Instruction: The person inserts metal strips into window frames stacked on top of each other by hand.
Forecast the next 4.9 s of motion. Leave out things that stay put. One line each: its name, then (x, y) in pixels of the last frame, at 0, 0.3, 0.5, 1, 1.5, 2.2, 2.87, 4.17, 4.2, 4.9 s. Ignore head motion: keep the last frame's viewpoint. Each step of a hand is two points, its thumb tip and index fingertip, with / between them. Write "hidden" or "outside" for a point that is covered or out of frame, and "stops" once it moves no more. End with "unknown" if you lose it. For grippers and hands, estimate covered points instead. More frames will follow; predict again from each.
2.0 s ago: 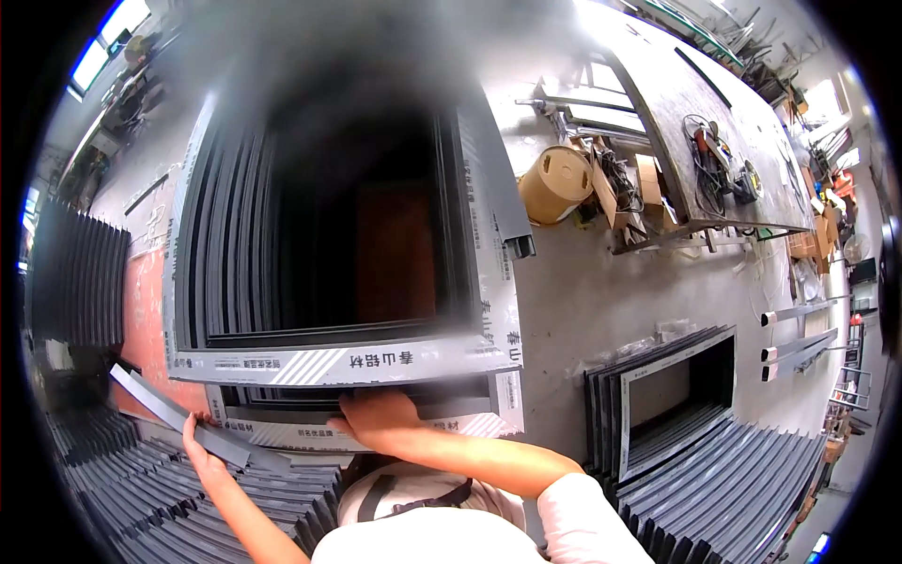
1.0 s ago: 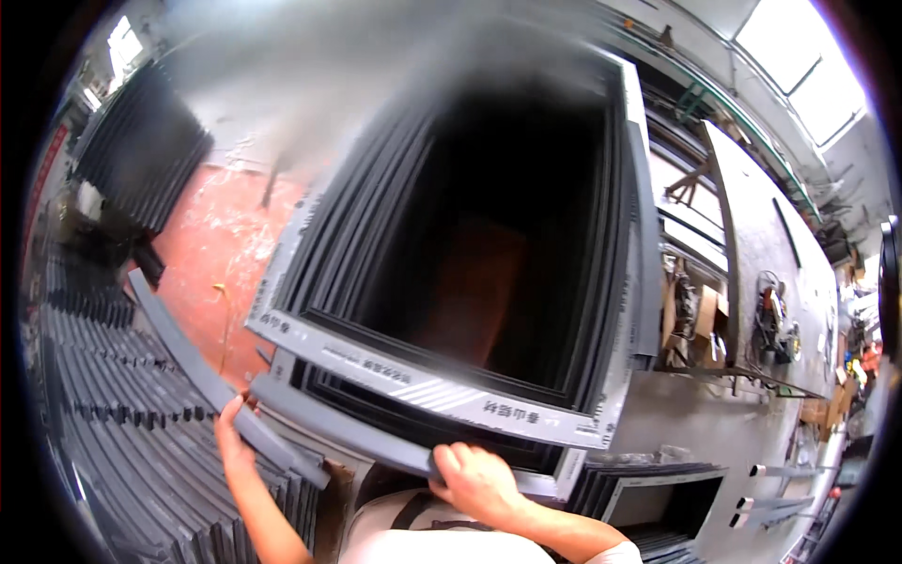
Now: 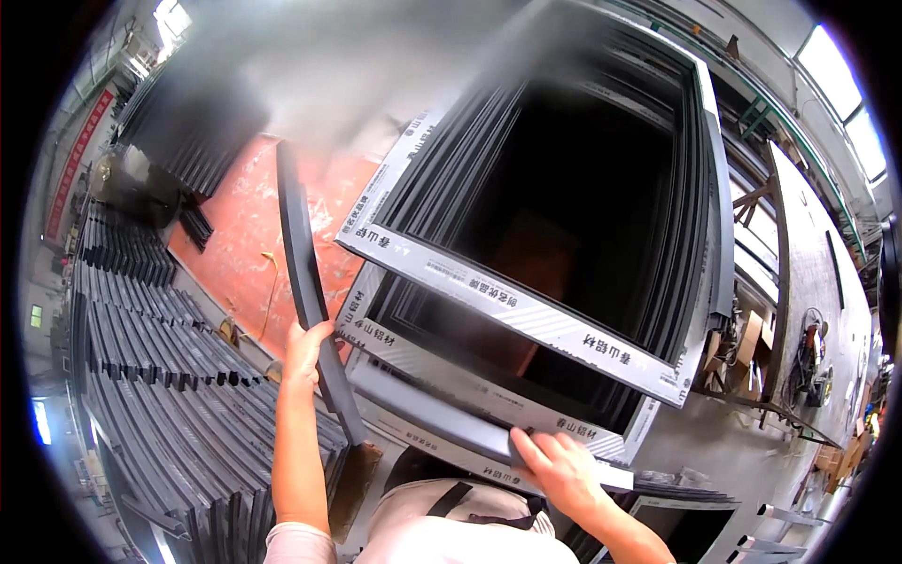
gray metal strip: (472, 430) (456, 428) (454, 424) (462, 435) (451, 433) (461, 432) (454, 428) (451, 421) (451, 419) (452, 438)
bunch of gray metal strips: (307, 296) (324, 293) (323, 296) (301, 280) (294, 278) (300, 282) (310, 284) (329, 270) stops
left hand: (335, 320)/(329, 313) (340, 322)/(333, 307) (342, 321)/(337, 315) (321, 312)/(317, 303) (310, 307)/(306, 295) (319, 311)/(314, 308) (334, 321)/(328, 313) (343, 307)/(345, 298) stops
right hand: (522, 465)/(519, 433) (492, 465)/(505, 440) (481, 458)/(494, 437) (468, 448)/(478, 435) (456, 444)/(465, 424) (469, 431)/(477, 414) (476, 432)/(491, 407) (478, 413)/(496, 387) (478, 415)/(495, 389) (456, 450)/(483, 449)

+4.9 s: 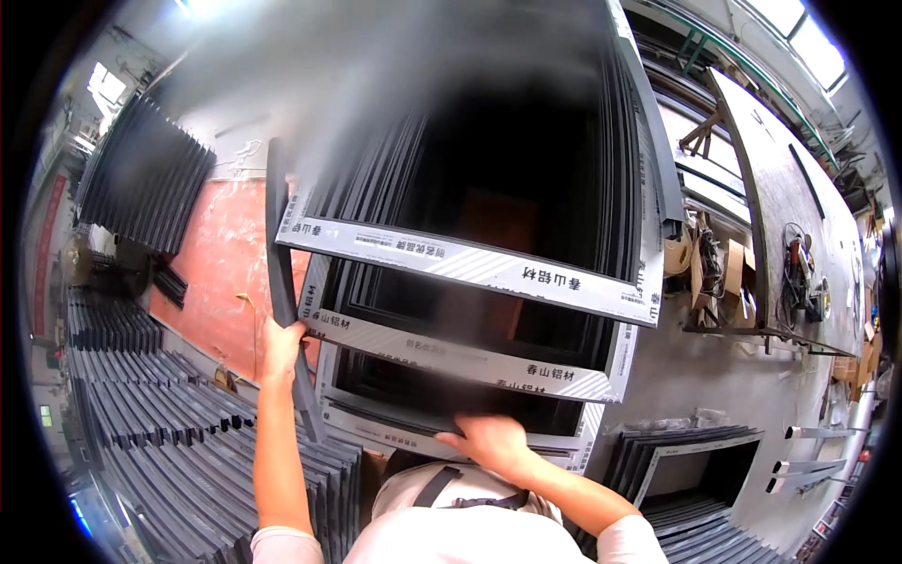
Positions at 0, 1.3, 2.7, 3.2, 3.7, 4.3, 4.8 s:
gray metal strip: (434, 427) (457, 352) (470, 364) stops
gray metal strip: (660, 148) (660, 148) (667, 116) (399, 441) (434, 424) (454, 426) (442, 418)
bunch of gray metal strips: (283, 296) (260, 350) (272, 356) (216, 376) (237, 376) (250, 345) (248, 357)
left hand: (302, 322)/(302, 315) (290, 371)/(285, 362) (301, 380)/(296, 374) (240, 380)/(236, 375) (265, 386)/(261, 383) (276, 361)/(272, 355) (271, 369)/(268, 364)
right hand: (441, 438)/(469, 432) (494, 378)/(500, 351) (667, 155)/(683, 171) (540, 467)/(528, 438) (517, 448)/(516, 425) (496, 442)/(505, 428) (495, 430)/(506, 424)

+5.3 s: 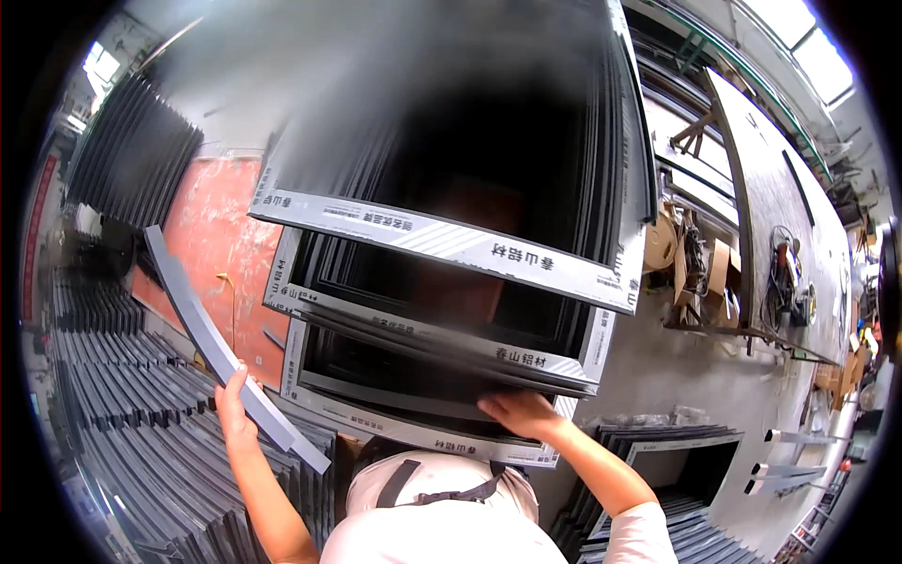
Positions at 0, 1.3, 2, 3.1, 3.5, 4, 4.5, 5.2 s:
gray metal strip: (416, 402) (407, 403) (411, 414) (420, 346) stops
bunch of gray metal strips: (218, 360) (228, 356) (225, 373) (268, 282) (259, 290) (252, 283) (200, 308) (444, 372)
gray metal strip: hidden hidden hidden hidden hidden (296, 308) (375, 403) (407, 395)
left hand: (242, 367)/(239, 363) (250, 368)/(248, 364) (246, 380)/(242, 376) (287, 300)/(282, 293) (282, 314)/(276, 308) (302, 364)/(319, 332) (275, 386)/(268, 384) (379, 418)/(370, 396)
right hand: (480, 407)/(489, 397) (455, 423)/(449, 413) (434, 449)/(426, 406) (465, 389)/(449, 345) (457, 381)/(450, 338) (344, 405)/(349, 375) (448, 442)/(445, 407) (438, 403)/(440, 391)

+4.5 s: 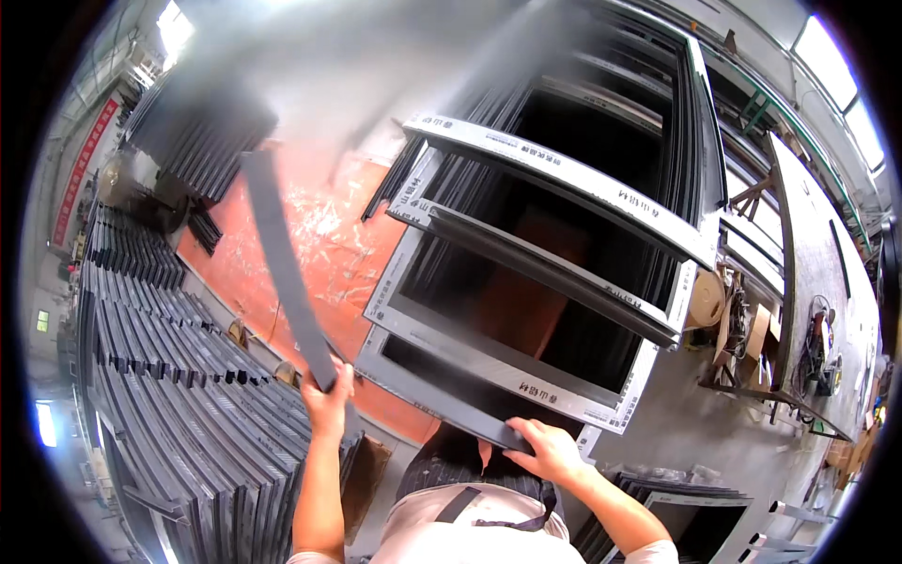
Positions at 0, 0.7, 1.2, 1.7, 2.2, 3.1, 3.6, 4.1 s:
bunch of gray metal strips: (286, 275) (509, 388) (489, 398) (486, 403) (492, 404) (466, 360) (357, 280) (593, 287)
gray metal strip: (444, 405) (467, 405) (452, 394) (446, 396) (446, 392) (489, 411) (406, 292) (654, 284)
gray metal strip: hidden hidden hidden hidden (713, 156) (713, 156) (685, 181) (603, 373)
left hand: (349, 369)/(341, 365) (435, 422)/(433, 399) (419, 414)/(421, 396) (418, 414)/(419, 397) (418, 414)/(419, 396) (408, 447)/(408, 419) (389, 401)/(393, 376) (518, 431)/(546, 399)
right hand: (507, 453)/(512, 418) (497, 416)/(498, 406) (484, 412)/(487, 408) (480, 412)/(485, 406) (482, 421)/(491, 410) (704, 204)/(704, 199) (708, 259)/(723, 252) (477, 439)/(500, 412)

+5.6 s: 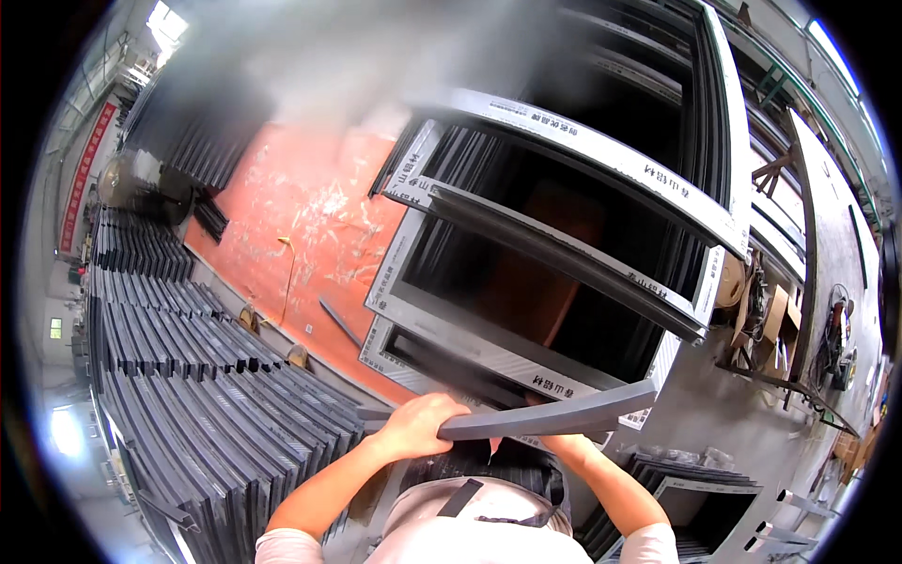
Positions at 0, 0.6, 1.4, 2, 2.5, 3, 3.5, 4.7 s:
bunch of gray metal strips: (543, 417) (507, 392) (478, 383) (509, 420) (506, 396) (516, 396) (507, 440) (506, 437)
gray metal strip: (543, 427) (503, 416) (472, 406) (496, 440) (500, 414) (504, 403) (504, 439) (466, 407)
gray metal strip: (472, 384) (457, 379) (486, 398) (483, 378) stops
left hand: (448, 441)/(466, 415) (426, 425)/(438, 399) (409, 434)/(415, 409) (432, 442)/(440, 418) (436, 423)/(441, 403) (440, 416)/(447, 398) (424, 461)/(439, 438) (435, 449)/(441, 433)
right hand: (523, 420)/(519, 408) (509, 401)/(511, 386) (498, 412)/(503, 399) (512, 432)/(515, 415) (515, 423)/(518, 398) (525, 413)/(529, 391) (482, 494)/(479, 484) (512, 443)/(522, 430)

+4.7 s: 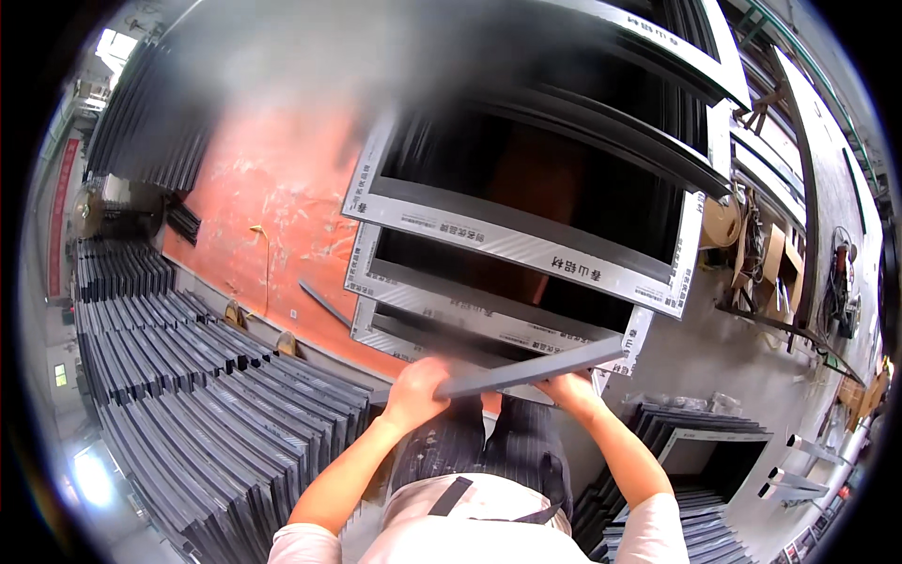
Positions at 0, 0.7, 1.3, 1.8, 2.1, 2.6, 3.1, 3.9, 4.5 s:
bunch of gray metal strips: (524, 371) (464, 371) (443, 368) (433, 386) (449, 377) (475, 370) (472, 366) stops
gray metal strip: (472, 352) (454, 353) (487, 368) (540, 360) (557, 330) (577, 339) stops
left hand: (444, 398)/(449, 377) (400, 399)/(403, 382) (392, 414)/(375, 387) (388, 399)/(387, 369) (407, 387)/(411, 358) (440, 374)/(448, 351) (454, 361)/(455, 338) (456, 366)/(453, 341) (442, 364)/(441, 340)
right hand: (531, 379)/(540, 364) (510, 376)/(517, 364) (531, 406)/(543, 394) (621, 388)/(636, 376) (631, 374)/(644, 358) (536, 408)/(542, 386) (505, 378)/(510, 357) stops

